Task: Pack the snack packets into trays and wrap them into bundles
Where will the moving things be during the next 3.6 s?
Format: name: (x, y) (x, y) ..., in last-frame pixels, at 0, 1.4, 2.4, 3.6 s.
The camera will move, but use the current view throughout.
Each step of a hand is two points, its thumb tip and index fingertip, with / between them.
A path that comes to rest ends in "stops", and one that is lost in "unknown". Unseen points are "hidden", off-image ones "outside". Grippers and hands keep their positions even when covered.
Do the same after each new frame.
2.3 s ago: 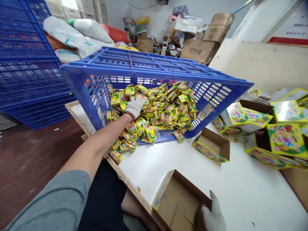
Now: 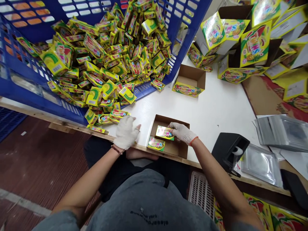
yellow-green snack packet: (165, 133) (157, 126) (160, 137) hidden
yellow-green snack packet: hidden (119, 115) (159, 128) (161, 124)
left hand: (140, 127)/(137, 119) (172, 150)/(161, 145) (154, 130)/(157, 130) (163, 137)/(167, 133)
right hand: (168, 131)/(165, 131) (162, 124)/(159, 121) (162, 119)/(160, 122) (174, 137)/(170, 132)

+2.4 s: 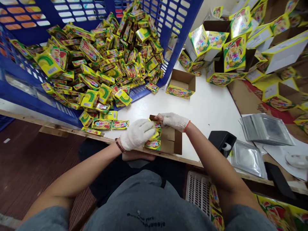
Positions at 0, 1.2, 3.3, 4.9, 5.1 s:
yellow-green snack packet: (120, 124) (120, 124) (120, 124) (142, 140) (157, 128)
left hand: (150, 129)/(152, 129) (159, 136)/(163, 132) unknown
right hand: (157, 119)/(156, 122) (169, 136)/(165, 132) unknown

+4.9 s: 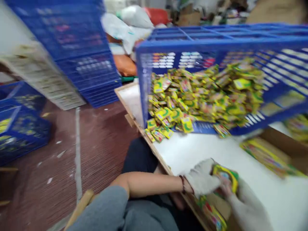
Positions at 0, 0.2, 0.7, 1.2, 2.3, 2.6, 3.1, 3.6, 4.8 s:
open cardboard display tray: (219, 205) (219, 205) (219, 205) (219, 205) (219, 205) (219, 205) (219, 205) (219, 205) (224, 187)
yellow-green snack packet: (225, 178) (229, 183) (223, 187) hidden hidden hidden hidden hidden hidden
yellow-green snack packet: (158, 135) (158, 135) (158, 135) (158, 135) (163, 133) (184, 136) (235, 182) (239, 187) hidden
left hand: (227, 183)/(220, 168) (220, 179)/(219, 177) (219, 202)/(214, 196) (224, 189)/(223, 189) (166, 135)/(168, 134) (192, 145)/(191, 134) (222, 191)/(219, 187) (232, 190)/(236, 187) (227, 213)/(239, 198)

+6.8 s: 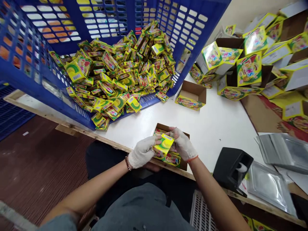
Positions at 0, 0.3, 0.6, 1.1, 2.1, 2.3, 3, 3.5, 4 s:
yellow-green snack packet: hidden hidden hidden (156, 125) (160, 133) (163, 133) stops
yellow-green snack packet: hidden hidden hidden (132, 123) (136, 127) (148, 124) (174, 158) stops
yellow-green snack packet: hidden hidden hidden (120, 126) (120, 126) (120, 126) (122, 127) (144, 127) (176, 146)
left hand: (158, 151)/(161, 142) (158, 138)/(158, 133) (107, 113)/(106, 109) (153, 129)/(153, 128) (132, 130)/(135, 125) (148, 131)/(149, 126) (132, 132)/(125, 126) (144, 136)/(138, 122) (153, 132)/(155, 127)
right hand: (173, 134)/(169, 131) (170, 140)/(168, 138) (162, 141)/(161, 142) (162, 132)/(162, 129) (164, 138)/(163, 133) (167, 133)/(165, 129) (173, 156)/(172, 154) (164, 147)/(163, 145) (178, 144)/(174, 141)

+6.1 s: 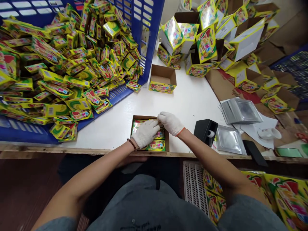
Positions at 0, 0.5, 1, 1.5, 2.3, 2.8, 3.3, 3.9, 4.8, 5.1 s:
yellow-green snack packet: (158, 123) (163, 122) (163, 123) (162, 121) (162, 123) (162, 125) (161, 126) (161, 126) (149, 125) (150, 128)
left hand: (157, 133)/(159, 130) (160, 126)/(163, 124) (158, 124)/(158, 122) (158, 122)/(158, 122) (156, 124)/(160, 123) (160, 129)/(160, 127) (158, 130)/(159, 123) (160, 129)/(161, 128) (155, 144)/(152, 145) (165, 150)/(162, 144)
right hand: (162, 121)/(159, 121) (163, 132)/(161, 131) (161, 132)/(159, 132) (162, 132)/(160, 132) (167, 127)/(164, 123) (169, 128)/(167, 123) (169, 128)/(167, 123) (169, 127)/(167, 123) (153, 130)/(148, 123) (155, 130)/(149, 124)

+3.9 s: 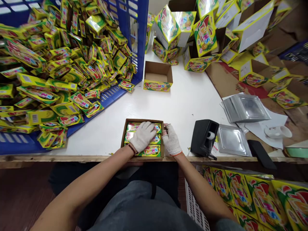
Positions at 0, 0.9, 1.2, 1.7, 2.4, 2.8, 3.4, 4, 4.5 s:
open cardboard display tray: (143, 139) (144, 139) (144, 139) (144, 139) (147, 139) (145, 144) (123, 151) stops
yellow-green snack packet: (156, 128) (143, 127) (144, 130) hidden hidden (152, 131) hidden hidden hidden
yellow-green snack packet: hidden hidden hidden hidden hidden hidden (120, 132) (131, 152) (128, 154)
left hand: (154, 132)/(156, 130) (148, 148)/(146, 149) (159, 154)/(156, 147) (160, 156)/(156, 151) (162, 144)/(162, 132) (109, 118)/(112, 111) (126, 142)/(120, 123) (70, 122)/(74, 117) (111, 146)/(117, 139)
right hand: (164, 129)/(161, 125) (146, 133)/(141, 125) (149, 133)/(142, 126) (153, 130)/(150, 125) (162, 130)/(163, 121) (162, 134)/(163, 123) (126, 136)/(125, 126) (137, 146)/(136, 146) (136, 134)/(133, 133)

